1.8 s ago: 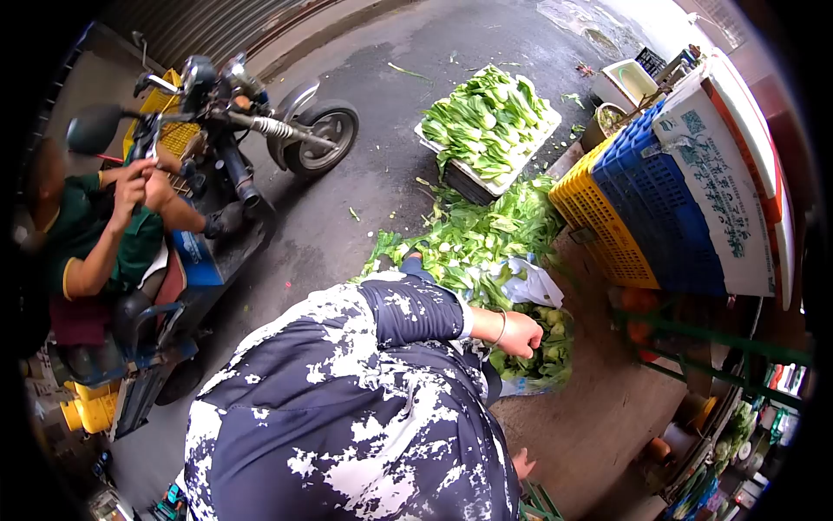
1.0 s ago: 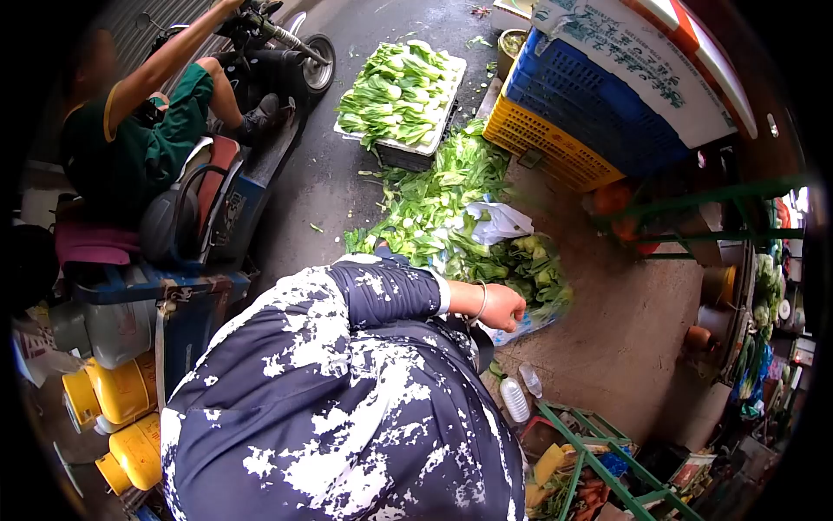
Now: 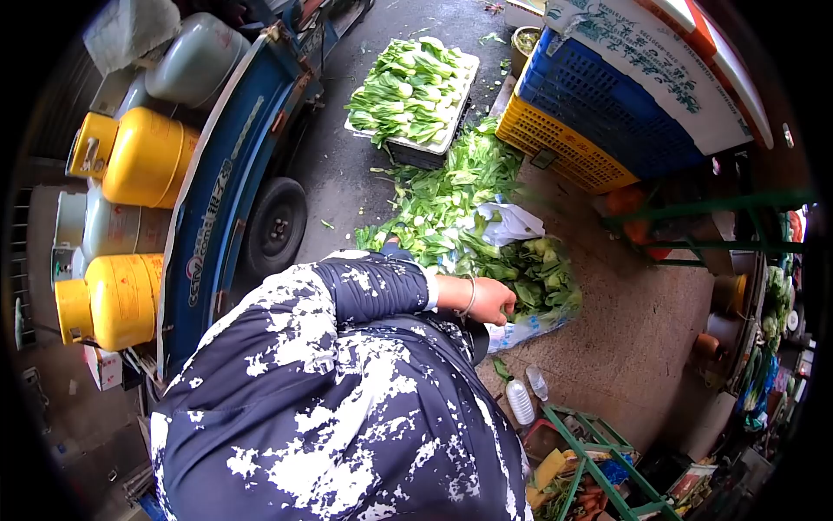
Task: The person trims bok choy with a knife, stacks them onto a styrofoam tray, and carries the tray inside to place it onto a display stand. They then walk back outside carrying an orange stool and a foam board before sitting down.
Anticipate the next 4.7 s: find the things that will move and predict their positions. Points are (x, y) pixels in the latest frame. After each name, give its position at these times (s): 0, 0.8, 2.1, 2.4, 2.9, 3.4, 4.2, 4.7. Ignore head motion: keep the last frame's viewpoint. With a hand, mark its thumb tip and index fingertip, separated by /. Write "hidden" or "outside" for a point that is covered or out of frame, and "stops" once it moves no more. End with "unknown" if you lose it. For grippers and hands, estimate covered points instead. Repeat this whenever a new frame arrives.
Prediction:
foam tray of bok choy: (413, 95) (413, 95) (413, 95) (413, 95) (416, 98) (415, 101) (381, 108) (402, 90)
small knife: hidden hidden (469, 159) (466, 123) (461, 79) (457, 50) (461, 88) (484, 128)
left hand: (502, 326)/(507, 313) (474, 262)/(479, 253) (369, 125)/(370, 127) (397, 129)/(400, 132) (404, 138)/(405, 140) (387, 148)/(388, 148) (295, 120)/(295, 122) (305, 54)/(311, 56)
right hand: (487, 394)/(481, 395) (493, 358)/(488, 361) (462, 160)/(461, 163) (470, 81)/(474, 82) (451, 45)/(451, 45) (453, 53)/(456, 57) (452, 85)/(454, 92) (476, 120)/(468, 132)

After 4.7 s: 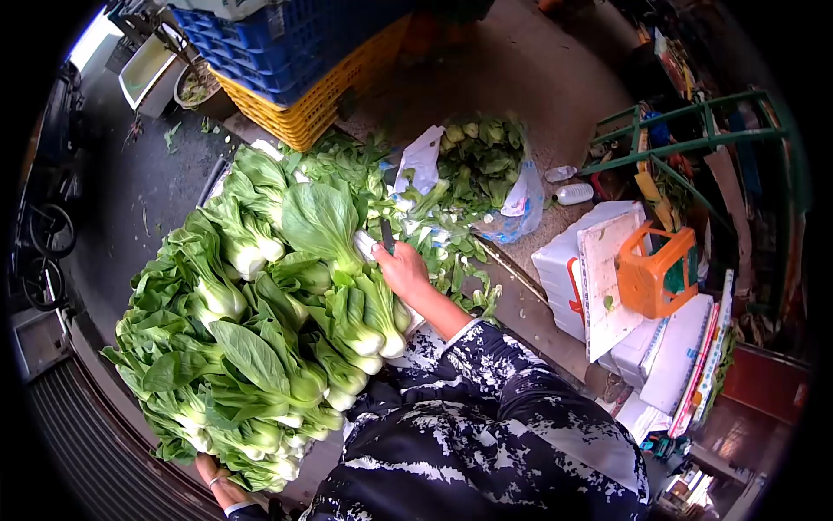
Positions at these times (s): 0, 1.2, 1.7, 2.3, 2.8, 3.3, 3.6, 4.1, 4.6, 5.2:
foam tray of bok choy: (260, 313) (306, 273) (689, 94) (673, 26) outside outside hidden hidden hidden hidden
small knife: (387, 236) (600, 261) (720, 122) (707, 69) (691, 21) outside hidden hidden hidden hidden
left hand: (199, 442)/(200, 432) (149, 396)/(157, 398) (698, 95)/(695, 93) (673, 6)/(672, 6) outside unknown
right hand: (376, 247)/(384, 259) (581, 271)/(568, 276) (719, 122)/(716, 124) (706, 69)/(704, 73) (688, 18)/(686, 19) outside unknown

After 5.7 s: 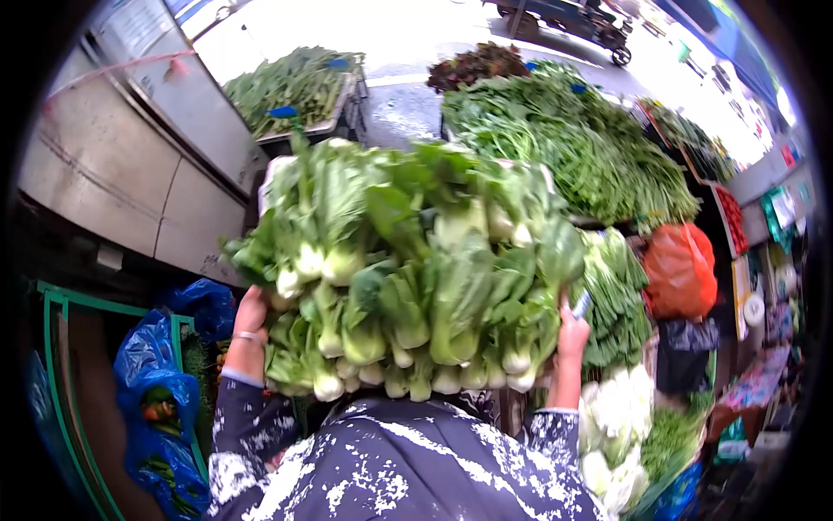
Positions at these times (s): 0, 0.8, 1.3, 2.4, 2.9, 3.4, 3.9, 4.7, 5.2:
foam tray of bok choy: (410, 271) (567, 172) (579, 176) (551, 146) stops
foam tray of long-leaf lettuce with blue price clip: (289, 100) (289, 100) (289, 100) (289, 100) (289, 100) (301, 116) (300, 118) (319, 104) (337, 129)
small knife: (581, 303) (637, 251) (634, 243) hidden hidden (331, 64) hidden hidden hidden
left hand: (263, 285)/(277, 277) (516, 128)/(518, 130) (528, 137)/(527, 137) (352, 116)/(355, 120) (325, 139)/(326, 143) (320, 131)/(323, 134) (311, 130)/(315, 127) (321, 152)/(328, 146) (302, 187)/(311, 186)
right hand: (565, 304)/(556, 314) (631, 249)/(626, 254) (630, 236)/(624, 242) (566, 90)/(568, 96) (400, 65)/(401, 69) (330, 67)/(332, 69) (306, 82)/(309, 84) (341, 68)/(342, 67) (380, 106)/(381, 102)

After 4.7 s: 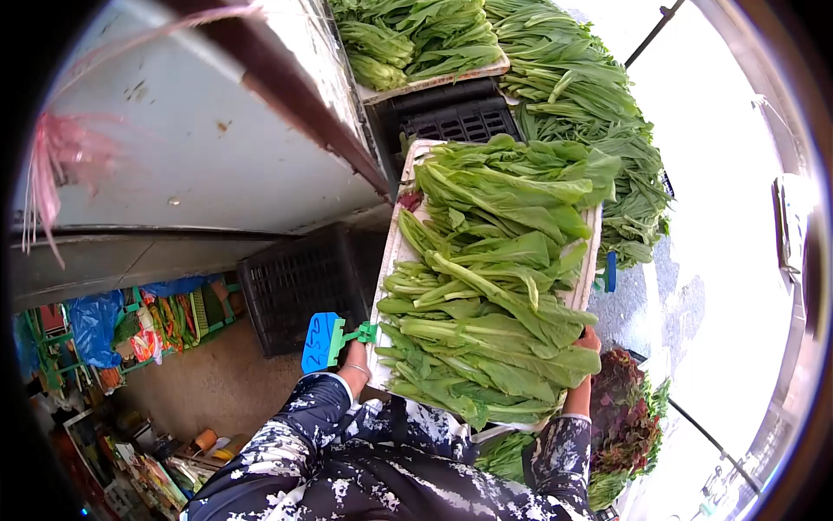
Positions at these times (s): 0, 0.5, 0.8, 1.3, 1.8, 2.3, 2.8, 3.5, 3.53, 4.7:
foam tray of long-leaf lettuce with blue price clip: (488, 280) (368, 391) (309, 362) (303, 336) (303, 333) (290, 353) stops
small knife: hidden hidden hidden hidden (311, 432) outside outside hidden hidden hidden
left hand: (364, 327)/(384, 331) (254, 355)/(264, 363) (207, 314)/(216, 317) (196, 287)/(206, 288) (196, 329)/(198, 317) (326, 487)/(335, 481) outside outside outside outside/(406, 517)
right hand: (566, 328)/(576, 323) (382, 473)/(397, 471) (318, 436)/(328, 433) (285, 408)/(290, 410) (297, 426)/(306, 421) outside outside outside outside outside

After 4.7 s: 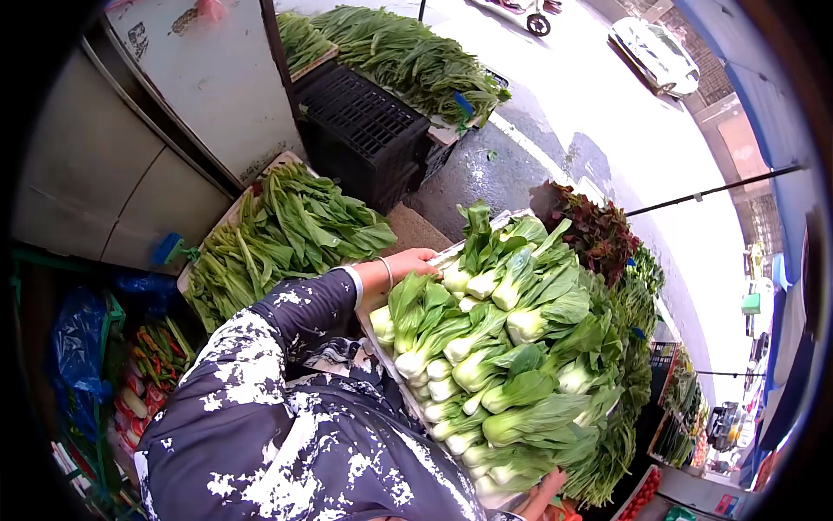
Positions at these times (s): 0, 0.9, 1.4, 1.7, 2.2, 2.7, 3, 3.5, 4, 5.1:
foam tray of bok choy: (492, 352) (444, 128) (383, 110) (370, 109) (357, 110) (357, 114) (373, 114) stops
small knife: hidden (537, 68) (417, 23) (374, 28) (325, 53) (325, 46) hidden hidden hidden (341, 373)
left hand: (442, 275)/(445, 270) (386, 197)/(391, 198) (400, 181)/(399, 174) (414, 170)/(413, 165) (421, 157)/(429, 151) (422, 168)/(427, 161) (446, 194)/(444, 201) (437, 202)/(427, 210) (418, 232)/(417, 237) (385, 378)/(383, 375)
right hand: (551, 465)/(553, 462) (540, 82)/(537, 85) (431, 25)/(431, 28) (386, 28)/(386, 31) (337, 49)/(336, 51) (333, 47)/(329, 48) (389, 35)/(383, 32) (384, 125)/(370, 128) (385, 195)/(376, 208) (349, 367)/(351, 377)

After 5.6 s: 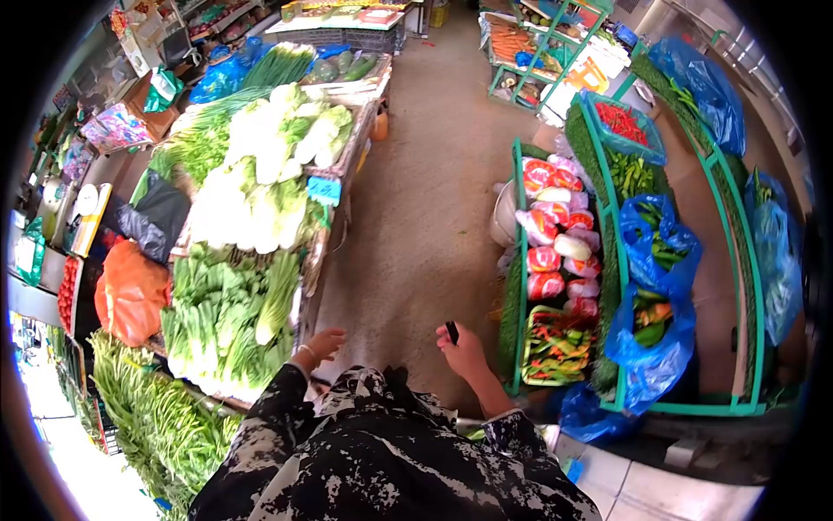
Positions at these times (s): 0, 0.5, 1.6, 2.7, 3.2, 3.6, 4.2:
small knife: (452, 332) hidden (521, 137) (586, 121) (590, 127) (593, 132) (618, 151)
left hand: (343, 341)/(344, 335) (359, 210)/(358, 211) (395, 117)/(393, 121) (524, 74)/(521, 76) (549, 79)/(547, 81) (572, 87)/(570, 89) (592, 96)/(590, 96)
right hand: (447, 342)/(442, 333) (496, 327)/(502, 333) (513, 136)/(512, 138) (579, 119)/(579, 118) (568, 134)/(564, 131) (586, 126)/(585, 128) (612, 146)/(610, 146)

